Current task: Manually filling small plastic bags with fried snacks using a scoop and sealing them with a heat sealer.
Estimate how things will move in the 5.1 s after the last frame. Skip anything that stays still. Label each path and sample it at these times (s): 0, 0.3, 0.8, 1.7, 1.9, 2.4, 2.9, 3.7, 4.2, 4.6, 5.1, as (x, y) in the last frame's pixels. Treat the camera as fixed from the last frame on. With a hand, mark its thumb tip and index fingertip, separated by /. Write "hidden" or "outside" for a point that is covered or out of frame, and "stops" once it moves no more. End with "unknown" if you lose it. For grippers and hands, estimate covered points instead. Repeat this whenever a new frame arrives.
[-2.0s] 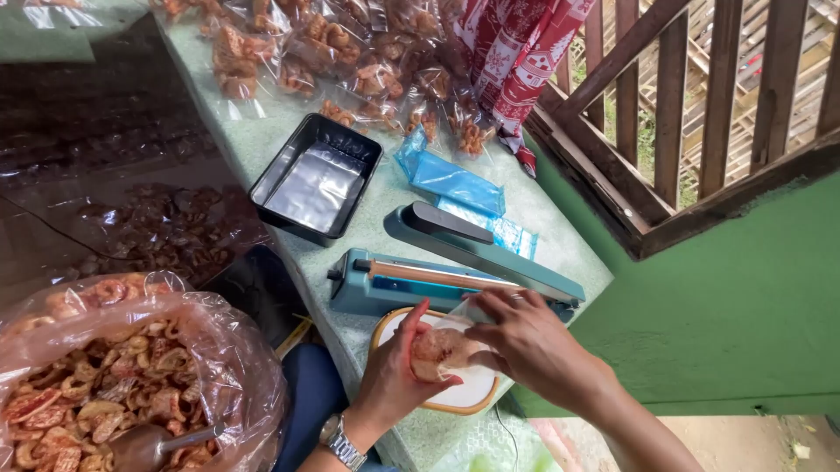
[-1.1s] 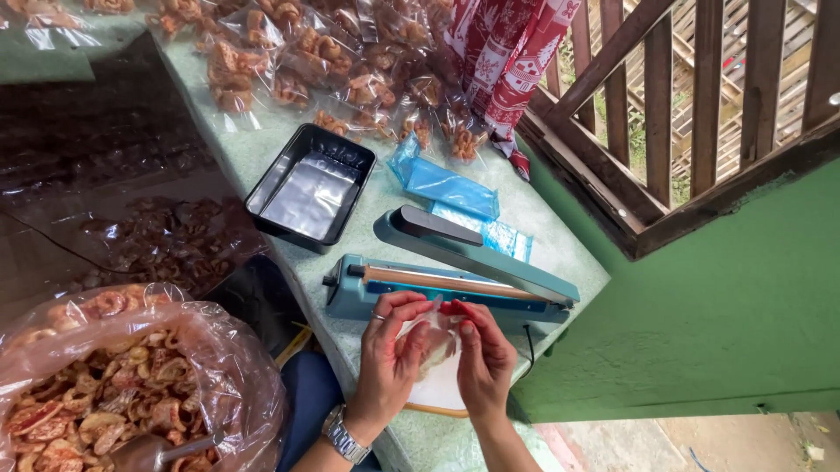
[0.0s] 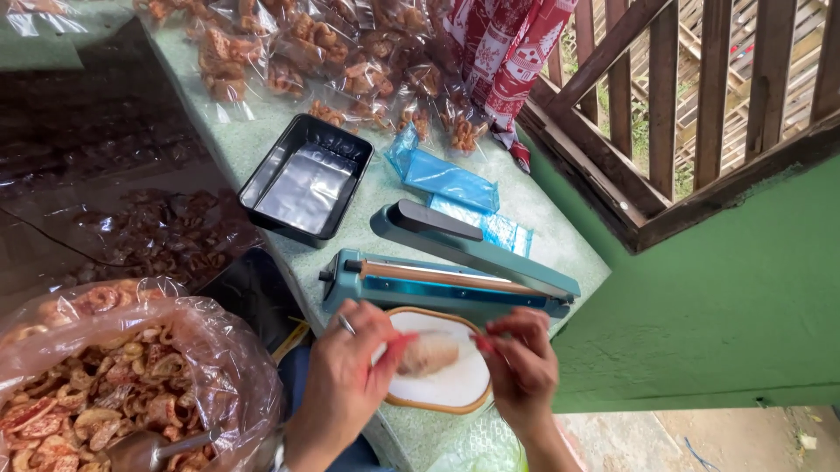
small clear plastic snack bag: (428, 354) (407, 371) (415, 325) (416, 327) (416, 327) (424, 323) (420, 314) outside hidden hidden hidden
small clear plastic snack bag: hidden hidden hidden hidden hidden hidden hidden hidden hidden (302, 189) (63, 328)
teal heat sealer: (453, 270) (453, 270) (455, 271) (447, 289) (453, 293) (450, 297) (448, 295) (452, 273) stops
left hand: (423, 343)/(408, 347) (399, 300)/(377, 302) (392, 264)/(374, 264) (379, 233)/(388, 246) (339, 244)/(340, 271) (436, 337)/(435, 296) (438, 333)/(429, 296) outside (153, 317)/(134, 261) (169, 328)/(142, 275) (62, 356)/(64, 355)
right hand: (468, 348)/(472, 349) (449, 321)/(445, 312) (446, 276)/(442, 273) (377, 208)/(391, 176) (364, 228)/(369, 215) (362, 235)/(364, 242) (365, 223)/(376, 235) (315, 227)/(321, 217) (324, 213)/(318, 212) (313, 189)/(324, 193) (88, 326)/(89, 302)

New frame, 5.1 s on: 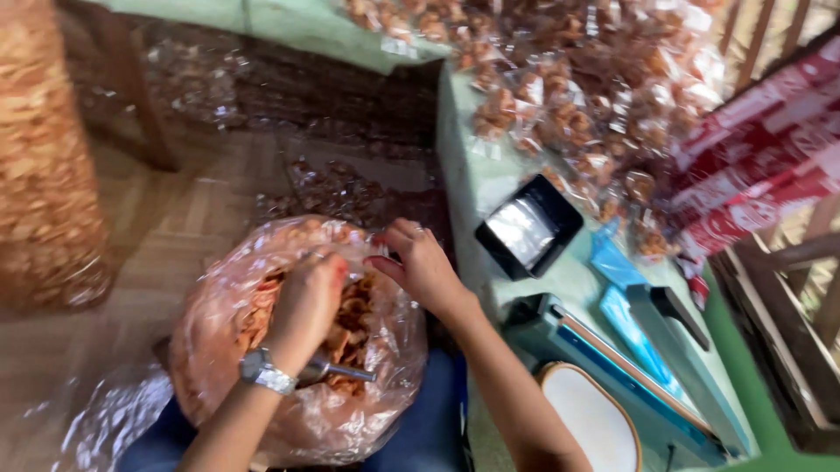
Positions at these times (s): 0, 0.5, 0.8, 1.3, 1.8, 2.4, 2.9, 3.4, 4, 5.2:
small clear plastic snack bag: (354, 256) (106, 382) (219, 458) outside (248, 458) (200, 375) (283, 353) (282, 347) (303, 318) (328, 321)
metal scoop: (315, 368) (299, 359) (309, 347) (332, 345) (304, 360) (299, 340) (303, 320) (337, 333) (346, 323) (343, 318)
left hand: (343, 275)/(345, 274) (119, 399)/(115, 401) outside/(211, 465) outside outside/(225, 469) (205, 402)/(199, 387) (303, 357)/(295, 351) (284, 355)/(268, 337) (307, 328)/(307, 314) (312, 327)/(314, 316)
right hand: (370, 263)/(377, 246) (346, 341)/(342, 341) (355, 332)/(325, 323) (369, 318)/(358, 323) (335, 359)/(324, 355) (341, 356)/(332, 345) (344, 356)/(336, 336) (369, 364)/(364, 350) (387, 338)/(383, 321) (382, 311)/(378, 318)

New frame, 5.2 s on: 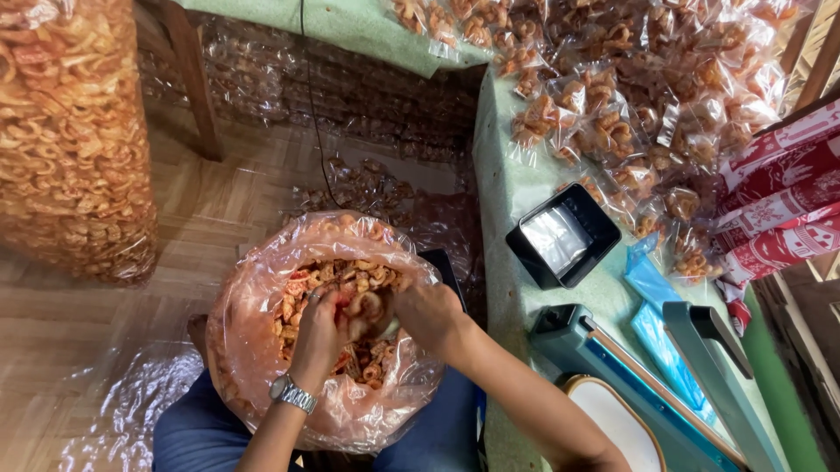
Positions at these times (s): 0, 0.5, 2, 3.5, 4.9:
small clear plastic snack bag: (360, 315) (360, 321) (347, 331) (378, 322) (324, 334)
metal scoop: (377, 312) (372, 310) (359, 353) stops
left hand: (345, 320)/(347, 309) (346, 315)/(346, 303) (321, 359)/(365, 319) (382, 365)/(386, 307) (341, 353)/(301, 302)
right hand: (414, 309)/(409, 316) (403, 313)/(402, 319) (356, 307)/(349, 301) (405, 317)/(401, 311) (388, 290)/(382, 279)

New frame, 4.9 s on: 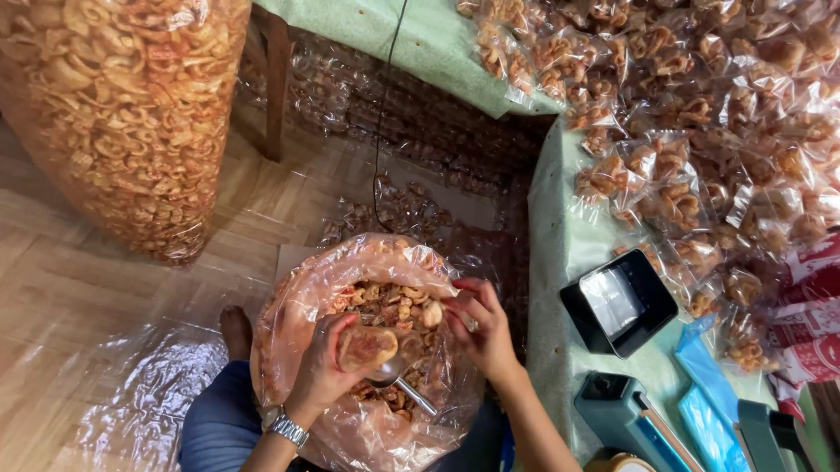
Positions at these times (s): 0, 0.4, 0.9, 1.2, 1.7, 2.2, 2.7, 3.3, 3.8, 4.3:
small clear plastic snack bag: (367, 346) (382, 341) (626, 465) outside outside outside outside outside outside outside
teal heat sealer: (689, 433) (689, 433) (689, 433) (689, 433) (689, 433) (689, 433) (689, 433) (682, 463) (682, 462) outside
left hand: (381, 368)/(354, 312) (401, 363)/(373, 300) outside/(579, 351) outside outside outside outside/(670, 462) (646, 413)/(649, 403) (684, 384)/(663, 408) (662, 371)/(636, 387)
right hand: (444, 318)/(440, 305) (391, 367)/(392, 348) outside/(665, 413) outside outside outside outside (697, 457)/(692, 458) outside (678, 369)/(669, 360)

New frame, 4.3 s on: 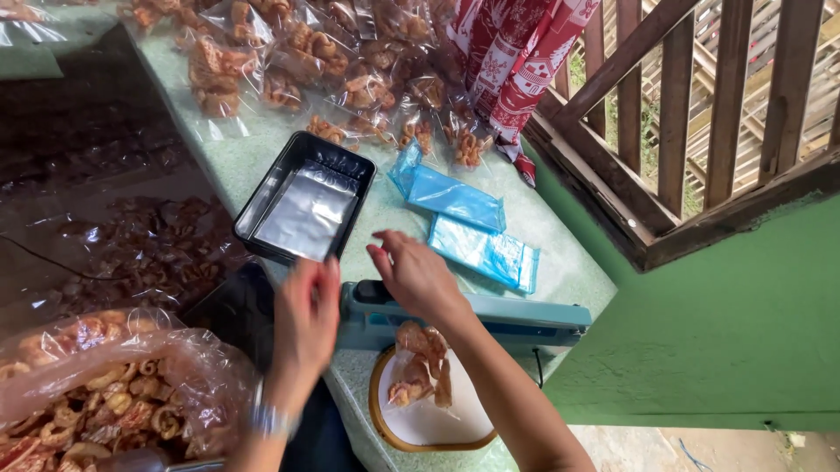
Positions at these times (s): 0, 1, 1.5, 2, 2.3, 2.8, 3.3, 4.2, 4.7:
small clear plastic snack bag: (420, 364) (424, 364) (400, 374) hidden hidden hidden hidden hidden hidden
small clear plastic snack bag: hidden hidden hidden hidden hidden hidden (307, 203) outside outside
metal scoop: (139, 463) (139, 463) (139, 463) (139, 463) (139, 463) (139, 463) (139, 463) (157, 449) (148, 446)
teal heat sealer: (462, 319) (457, 322) (453, 315) (453, 290) stops
left hand: (344, 269)/(342, 298) (434, 375)/(438, 333) (418, 393)/(422, 345) unknown
right hand: (371, 247)/(376, 237) (370, 260)/(380, 266) (393, 235)/(396, 242) (313, 232)/(315, 227) (323, 226)/(326, 234) (320, 225)/(324, 228) (319, 226)/(328, 220) (192, 435)/(199, 420) (198, 434)/(201, 419)

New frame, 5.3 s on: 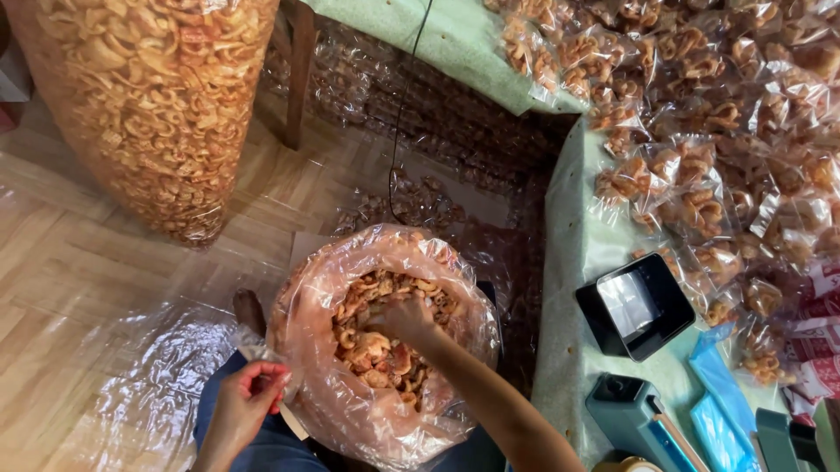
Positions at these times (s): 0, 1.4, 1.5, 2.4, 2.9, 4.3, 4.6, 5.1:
small clear plastic snack bag: (260, 357) (262, 324) (289, 325) (407, 323) (408, 325) (411, 344) (438, 328) (431, 319)
metal scoop: (374, 334) (394, 338) (400, 336) (432, 316) (431, 323) (419, 378) stops
left hand: (286, 384)/(289, 378) (305, 356)/(306, 339) (321, 348)/(324, 333) (403, 310)/(399, 313) (400, 312)/(397, 313) (412, 385)/(420, 321) (440, 361)/(435, 327) (418, 336)/(419, 296)
right hand: (384, 320)/(388, 313) (424, 354)/(414, 340) (430, 354)/(420, 338) (468, 334)/(465, 333) (471, 332)/(472, 328) (431, 342)/(427, 340) (482, 329)/(472, 343) (458, 328)/(469, 306)

